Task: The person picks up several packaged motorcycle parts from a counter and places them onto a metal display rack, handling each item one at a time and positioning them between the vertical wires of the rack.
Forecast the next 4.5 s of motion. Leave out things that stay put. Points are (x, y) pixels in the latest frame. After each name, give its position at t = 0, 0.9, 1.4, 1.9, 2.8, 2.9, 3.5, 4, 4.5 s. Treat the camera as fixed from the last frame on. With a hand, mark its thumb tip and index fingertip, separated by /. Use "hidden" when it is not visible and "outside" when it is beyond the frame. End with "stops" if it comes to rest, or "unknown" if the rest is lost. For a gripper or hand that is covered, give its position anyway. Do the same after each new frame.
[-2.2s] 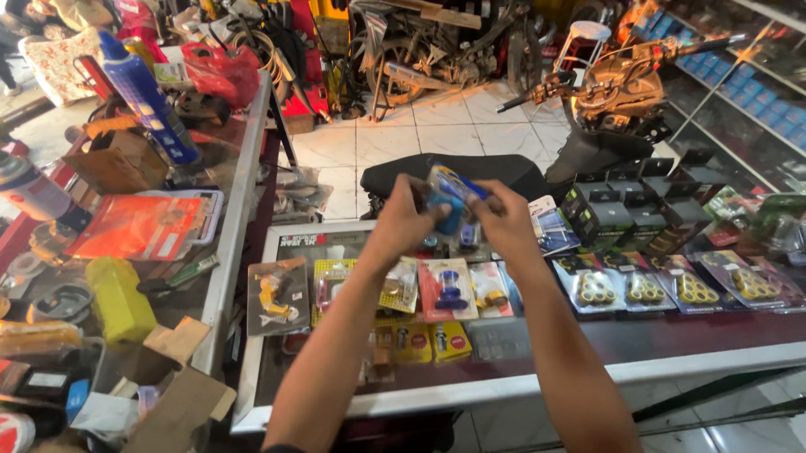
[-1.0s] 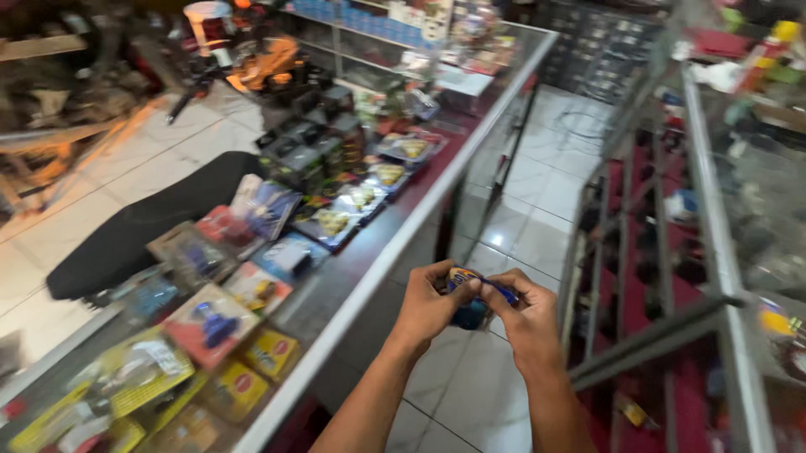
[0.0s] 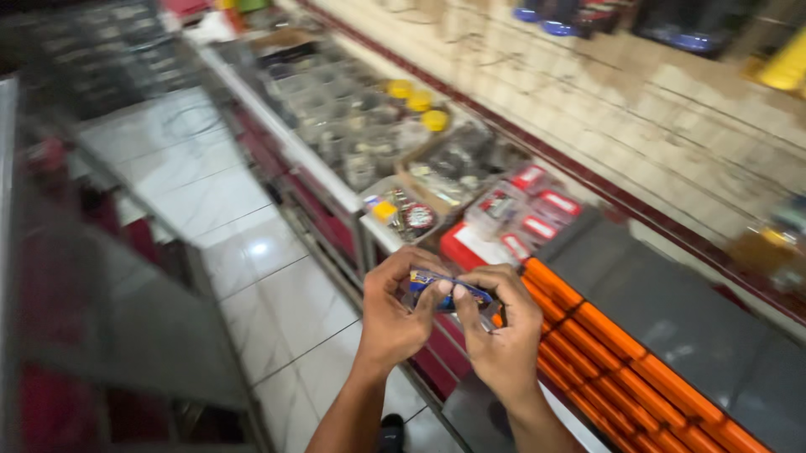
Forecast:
blue part in clear bag with blue-yellow header: (447, 294) (771, 182) (772, 186) (753, 198) (758, 200) (753, 200) (743, 197) (739, 187) (742, 188)
left hand: (448, 281)/(444, 276) outside outside (791, 155)/(797, 145) (682, 254)/(747, 163) (678, 257)/(748, 170) (669, 236)/(751, 172) (665, 239)/(735, 170) (629, 247)/(659, 184)
right hand: (458, 290)/(464, 283) outside outside outside (793, 217)/outside (791, 214)/outside (804, 216)/outside (777, 234)/outside (666, 272)/(687, 246)

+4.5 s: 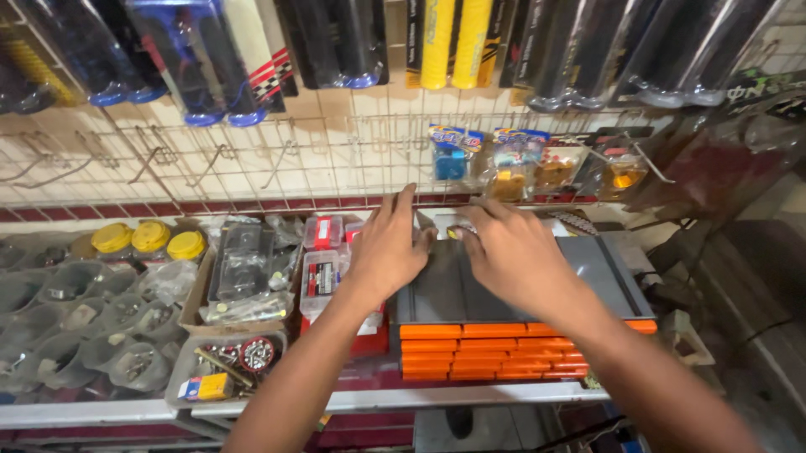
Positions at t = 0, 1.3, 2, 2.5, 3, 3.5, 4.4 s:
left hand: (431, 233)/(411, 181) outside unknown
right hand: (469, 237)/(463, 212) outside unknown

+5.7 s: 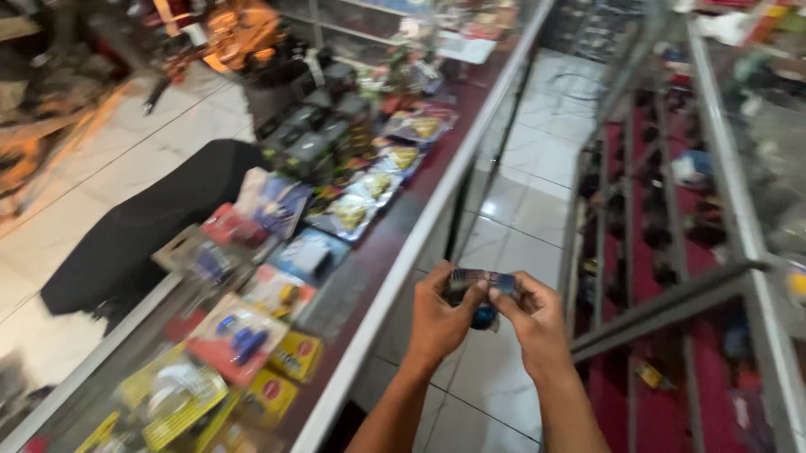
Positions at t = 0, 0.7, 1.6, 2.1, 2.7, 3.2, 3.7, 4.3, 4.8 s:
pair of blue parts in clear bag with dark blue header: (481, 297) (752, 331) outside outside outside outside outside outside outside
left hand: (485, 278)/(474, 283) (803, 308)/(782, 309) outside unknown
right hand: (493, 289)/(490, 289) (802, 321)/(795, 317) outside unknown

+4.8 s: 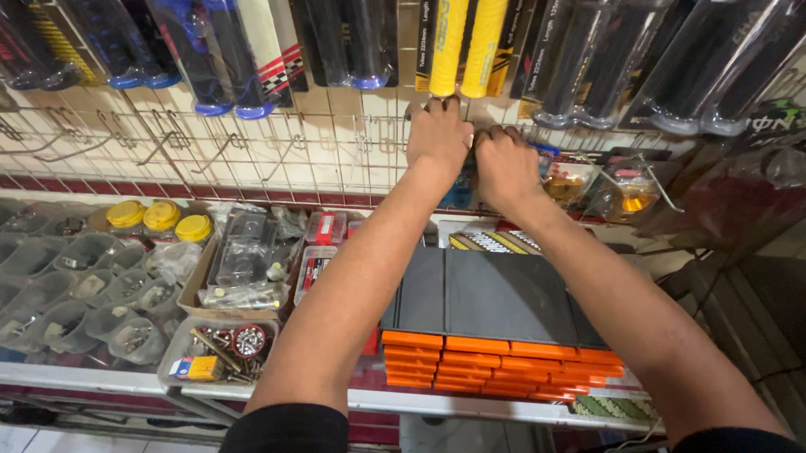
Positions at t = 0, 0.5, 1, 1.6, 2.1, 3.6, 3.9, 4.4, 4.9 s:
pair of blue parts in clear bag with dark blue header: (463, 180) (467, 180) (468, 172) (371, 225) stops
left hand: (461, 136)/(455, 132) (459, 138)/(456, 133) (444, 143)/(443, 135) (354, 273)/(334, 237) outside unknown
right hand: (487, 168)/(482, 144) (487, 175)/(487, 148) (492, 180)/(493, 152) (387, 295)/(385, 256) outside unknown

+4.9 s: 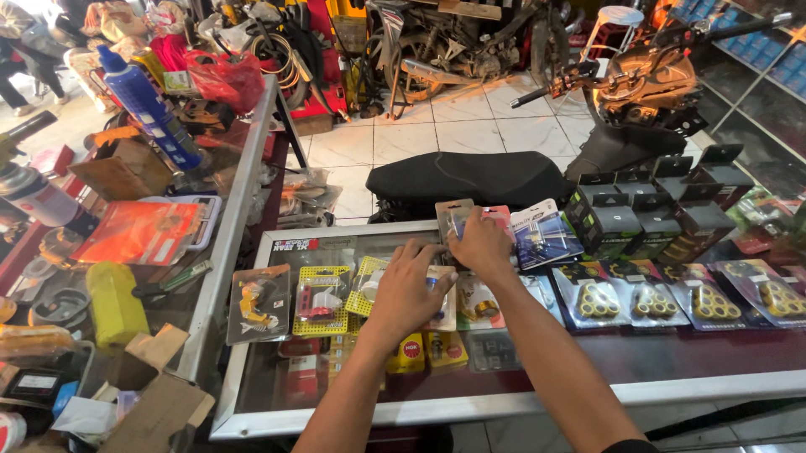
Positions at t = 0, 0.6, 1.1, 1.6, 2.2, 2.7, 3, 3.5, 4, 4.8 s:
dark-card blister pack with blue part: (456, 223) (513, 311) (555, 429) outside hidden hidden hidden hidden hidden hidden
left hand: (452, 278)/(442, 248) (498, 292)/(481, 267) (565, 373)/(565, 366) outside unknown
right hand: (450, 235)/(478, 214) (503, 336)/(541, 294) (548, 450)/(597, 411) outside unknown

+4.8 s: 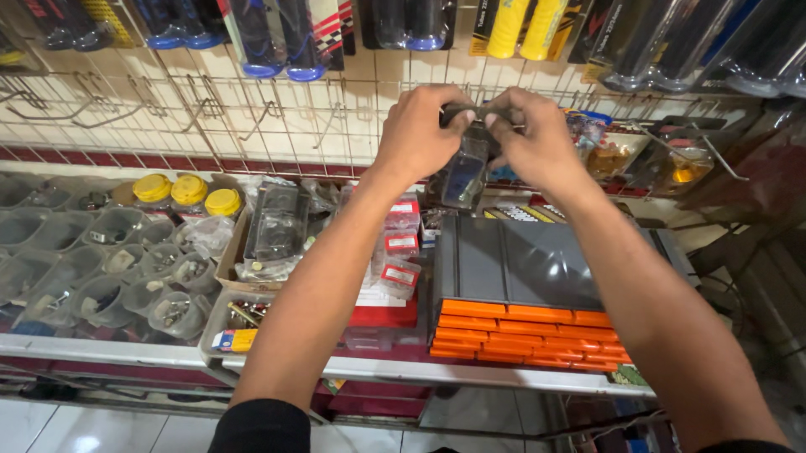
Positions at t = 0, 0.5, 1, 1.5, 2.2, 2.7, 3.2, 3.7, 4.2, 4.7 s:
dark-card blister pack with blue part: (463, 161) (461, 171) (454, 162) (449, 149) (457, 143) (446, 134) (446, 134) hidden hidden hidden
left hand: (468, 115)/(470, 105) (456, 128)/(456, 122) (448, 125)/(457, 117) (434, 117)/(442, 111) (437, 112)/(443, 112) (415, 150)/(418, 122) (354, 281)/(334, 254) outside outside unknown
right hand: (487, 120)/(483, 118) (481, 132)/(479, 121) (495, 161)/(491, 115) (497, 169)/(498, 129) (479, 169)/(479, 151) (451, 195)/(460, 182) (389, 300)/(373, 260) outside outside unknown

